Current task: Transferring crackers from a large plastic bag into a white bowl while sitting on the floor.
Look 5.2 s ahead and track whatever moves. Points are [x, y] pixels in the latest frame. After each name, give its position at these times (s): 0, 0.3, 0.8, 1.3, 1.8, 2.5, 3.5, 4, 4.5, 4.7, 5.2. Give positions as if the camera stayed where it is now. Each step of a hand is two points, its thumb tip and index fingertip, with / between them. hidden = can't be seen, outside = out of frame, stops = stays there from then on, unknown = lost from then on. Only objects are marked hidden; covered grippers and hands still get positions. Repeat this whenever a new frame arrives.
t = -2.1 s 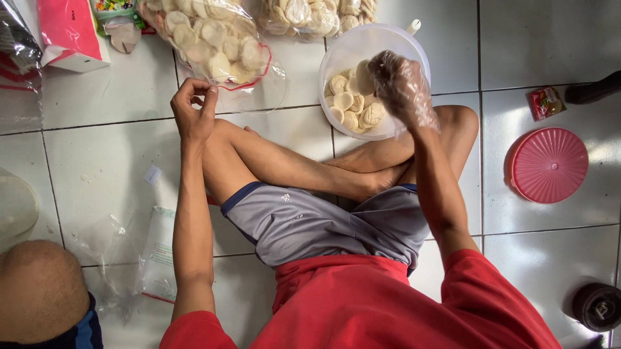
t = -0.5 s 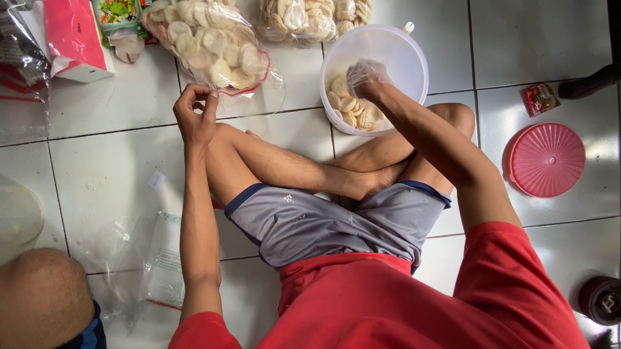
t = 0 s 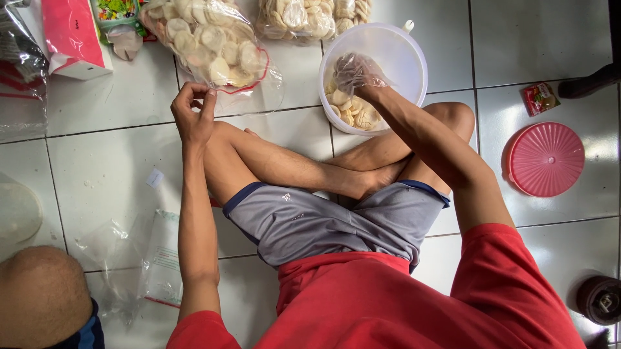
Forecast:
round pale crackers: [355, 81] [357, 84] [362, 88] stops
round pale crackers: hidden hidden hidden hidden hidden hidden hidden [241, 75] [252, 110] [268, 124] [382, 70]
right hand: [348, 62]/[352, 65] [359, 52]/[365, 50] [361, 67]/[357, 71] [357, 62]/[368, 68] [249, 110]/[250, 112] [230, 78]/[242, 53] [243, 74]/[245, 55] [238, 73]/[232, 65] [256, 115]/[254, 107] [271, 126]/[269, 117] [376, 77]/[393, 65]

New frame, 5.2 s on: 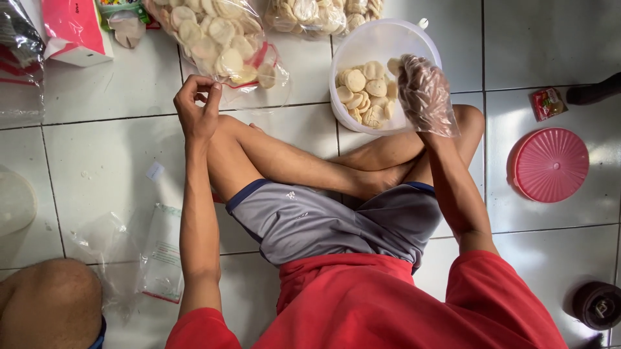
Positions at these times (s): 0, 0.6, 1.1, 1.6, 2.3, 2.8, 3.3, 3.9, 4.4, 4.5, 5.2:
round pale crackers: [396, 67] [380, 71] [371, 78] hidden hidden hidden hidden hidden hidden hidden hidden
round pale crackers: hidden hidden hidden hidden hidden hidden hidden hidden hidden [228, 80] [242, 103]
left hand: [219, 86]/[217, 87] [220, 84]/[218, 87] [218, 84]/[217, 87] [217, 85]/[215, 87] [219, 85]/[218, 88] [222, 86]/[219, 87] [210, 92]/[208, 93] [208, 91]/[206, 93] stops
right hand: [390, 74]/[407, 62] [401, 62]/[398, 58] [382, 69]/[384, 70] [388, 62]/[396, 62] [371, 57]/[375, 61] [380, 79]/[382, 73] [365, 61]/[373, 63] [265, 128]/[261, 120] [231, 83]/[232, 70] [227, 77]/[226, 62] [256, 111]/[251, 102]

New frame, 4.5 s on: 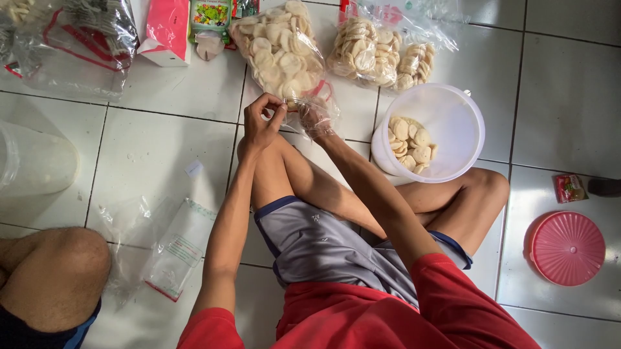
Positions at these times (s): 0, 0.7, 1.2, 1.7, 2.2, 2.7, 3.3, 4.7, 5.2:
round pale crackers: [297, 106] [307, 126] [404, 118] [418, 131] [410, 139] [405, 141] [408, 133] stops
right hand: [297, 103]/[300, 91] [317, 135]/[315, 127] [413, 127]/[409, 125] [423, 126]/[422, 126] [417, 136]/[416, 132] [414, 141]/[412, 134] [417, 136]/[415, 129] [422, 150]/[418, 152] [414, 147]/[423, 129]

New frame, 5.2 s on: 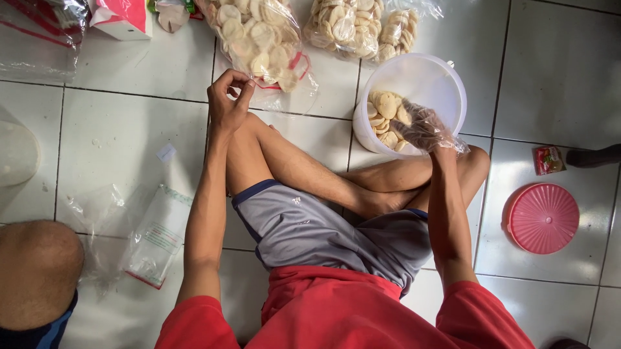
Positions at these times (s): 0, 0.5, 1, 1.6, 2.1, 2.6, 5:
round pale crackers: hidden hidden hidden hidden [285, 90] [334, 123] hidden
right hand: [394, 124]/[404, 104] [432, 98]/[430, 80] [316, 131]/[305, 119] [270, 85]/[269, 71] [276, 97]/[278, 89] [340, 125]/[339, 119] [403, 83]/[386, 98]

